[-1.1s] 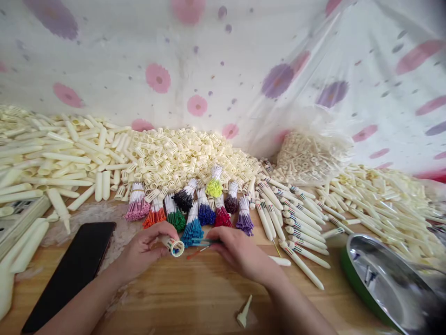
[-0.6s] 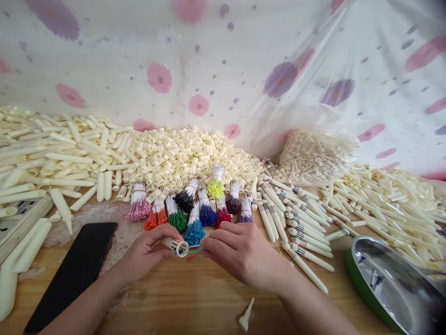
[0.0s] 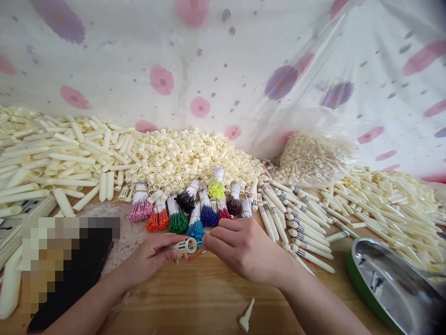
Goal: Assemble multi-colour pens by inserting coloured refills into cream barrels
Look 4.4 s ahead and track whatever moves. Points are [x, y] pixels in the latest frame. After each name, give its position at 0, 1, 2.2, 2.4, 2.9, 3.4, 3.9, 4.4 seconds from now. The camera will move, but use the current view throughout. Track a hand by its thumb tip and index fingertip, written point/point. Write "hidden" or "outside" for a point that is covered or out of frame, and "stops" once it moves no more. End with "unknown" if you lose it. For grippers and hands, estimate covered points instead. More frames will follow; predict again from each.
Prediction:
cream slotted pen barrel: [183, 246] [176, 240] [172, 229] [171, 227] [172, 236] stops
teal tweezers: [201, 247] [189, 229] [202, 268] [194, 266] [207, 269] stops
left hand: [180, 252]/[191, 242] [184, 246]/[187, 236] [179, 232]/[176, 226] [179, 230]/[176, 229] [179, 233]/[179, 231] stops
right hand: [209, 245]/[216, 252] [196, 236]/[193, 235] [203, 264]/[204, 260] [196, 277]/[199, 266] [226, 189]/[219, 188] [216, 193]/[212, 194] [219, 199]/[213, 198] [222, 187]/[217, 183]

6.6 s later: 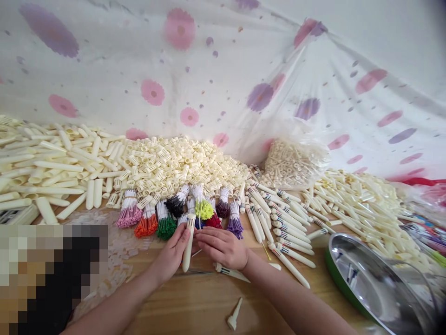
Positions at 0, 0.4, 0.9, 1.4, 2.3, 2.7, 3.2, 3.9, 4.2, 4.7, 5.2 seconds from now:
cream slotted pen barrel: [188, 243] [180, 232] [180, 238] stops
dark blue-tipped refill: [199, 224] [220, 203] [205, 211] [198, 217] [190, 225] [190, 226] [187, 232] hidden hidden hidden hidden
left hand: [193, 228]/[196, 226] [182, 232]/[187, 232] [183, 241]/[184, 238] [182, 240]/[182, 237] [181, 240]/[182, 237] [181, 241]/[183, 237] [179, 242]/[181, 239] [180, 241]/[181, 237] [181, 240]/[180, 238] [184, 241]/[182, 241] [185, 238]/[184, 241]
right hand: [207, 247]/[198, 245] [231, 197]/[235, 194] [214, 204]/[218, 202] [203, 212]/[206, 210] [189, 223]/[194, 229] [193, 224]/[193, 231] [193, 236]/[188, 238] [204, 224]/[198, 223] [219, 212]/[215, 212] [221, 219]/[213, 217] [216, 235]/[208, 231]

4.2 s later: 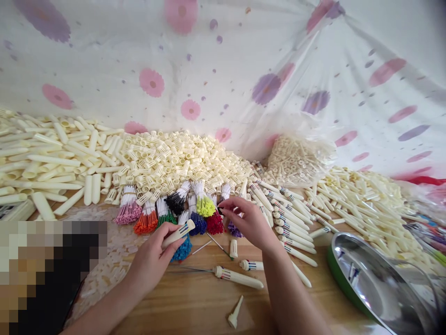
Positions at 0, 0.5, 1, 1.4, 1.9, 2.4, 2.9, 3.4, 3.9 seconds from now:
cream slotted pen barrel: [178, 234] [180, 234] [180, 234] [194, 250] [204, 243] [196, 235] [189, 235] stops
red-tipped refill: hidden hidden hidden hidden hidden [230, 207] [220, 215] [215, 219] [211, 221]
left hand: [181, 238]/[180, 236] [185, 239]/[182, 239] [186, 237]/[184, 239] [205, 235]/[204, 240] [211, 225]/[210, 228] [203, 237]/[201, 235] [193, 238]/[194, 233] stops
right hand: [221, 210]/[217, 210] [223, 216]/[214, 214] [217, 233]/[209, 229] [215, 240]/[208, 237] [222, 249]/[214, 250] [253, 201]/[258, 202] [241, 203]/[245, 203] [231, 207]/[236, 208] [225, 210]/[229, 208]

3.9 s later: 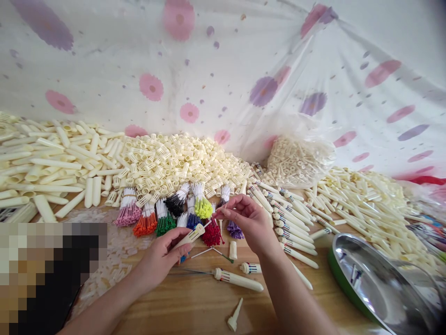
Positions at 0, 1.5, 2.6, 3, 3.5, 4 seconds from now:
cream slotted pen barrel: [189, 239] [186, 242] [193, 254] [195, 261] [192, 252] [173, 239]
red-tipped refill: [209, 222] [198, 231] hidden hidden hidden hidden
left hand: [191, 242]/[193, 235] [191, 243]/[193, 236] [200, 257]/[200, 254] [202, 265]/[202, 263] [196, 257]/[197, 257] [179, 246]/[176, 236]
right hand: [222, 211]/[226, 209] [196, 222]/[203, 230] [212, 244]/[206, 251] [214, 249]/[206, 258] [212, 241]/[202, 247] [199, 273]/[204, 262]

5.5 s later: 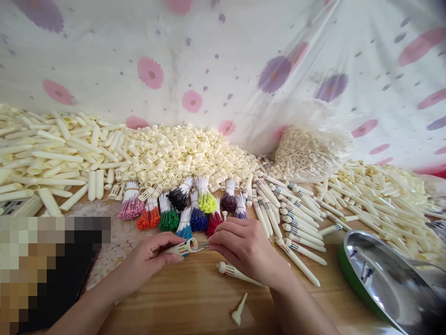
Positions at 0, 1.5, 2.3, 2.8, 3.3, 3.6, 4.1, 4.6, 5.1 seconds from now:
cream slotted pen barrel: [181, 248] [165, 227] [176, 235] [177, 236] [179, 235] [186, 252] [184, 248] [185, 248] [185, 241]
teal tweezers: [204, 248] hidden [214, 267] stops
brown-tipped refill: hidden hidden hidden hidden hidden hidden [215, 215] [204, 221] [195, 227]
left hand: [180, 257]/[186, 246] [171, 233]/[166, 227] [183, 241]/[178, 235] [184, 242]/[179, 236] [185, 242]/[181, 237] [191, 248]/[193, 248] [190, 248]/[194, 249] [189, 247]/[196, 247] [187, 247]/[191, 238]
right hand: [211, 244]/[211, 248] [209, 265]/[211, 263] [228, 195]/[224, 197] [220, 211]/[220, 210] [216, 232]/[211, 228] [219, 222]/[209, 222] [233, 200]/[237, 196] [210, 212]/[215, 208] [197, 225]/[201, 225]

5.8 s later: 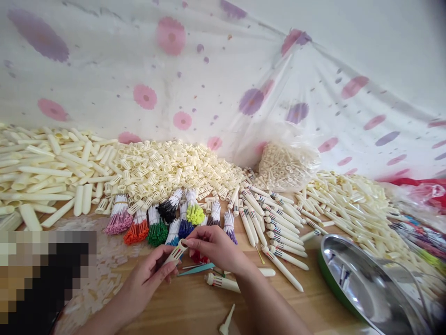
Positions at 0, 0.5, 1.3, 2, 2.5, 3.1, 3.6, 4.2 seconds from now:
cream slotted pen barrel: [173, 258] [176, 261] [174, 287] [173, 294] [172, 274] [159, 262] [165, 266] [162, 273]
teal tweezers: [197, 269] [197, 269] [197, 269] [197, 269] [197, 269] [189, 268] [188, 249] [185, 257]
left hand: [176, 260]/[180, 256] [179, 262]/[182, 260] [182, 282]/[186, 283] [183, 288]/[185, 288] [179, 274]/[182, 274] [163, 266]/[165, 261] [160, 267]/[175, 256] [162, 265]/[171, 278]
right hand: [183, 241]/[187, 251] [187, 245]/[192, 260] [196, 268]/[188, 271] [197, 272]/[192, 279] [198, 254]/[195, 258] [196, 266]/[195, 267] [199, 254]/[194, 249] [188, 261]/[188, 262]

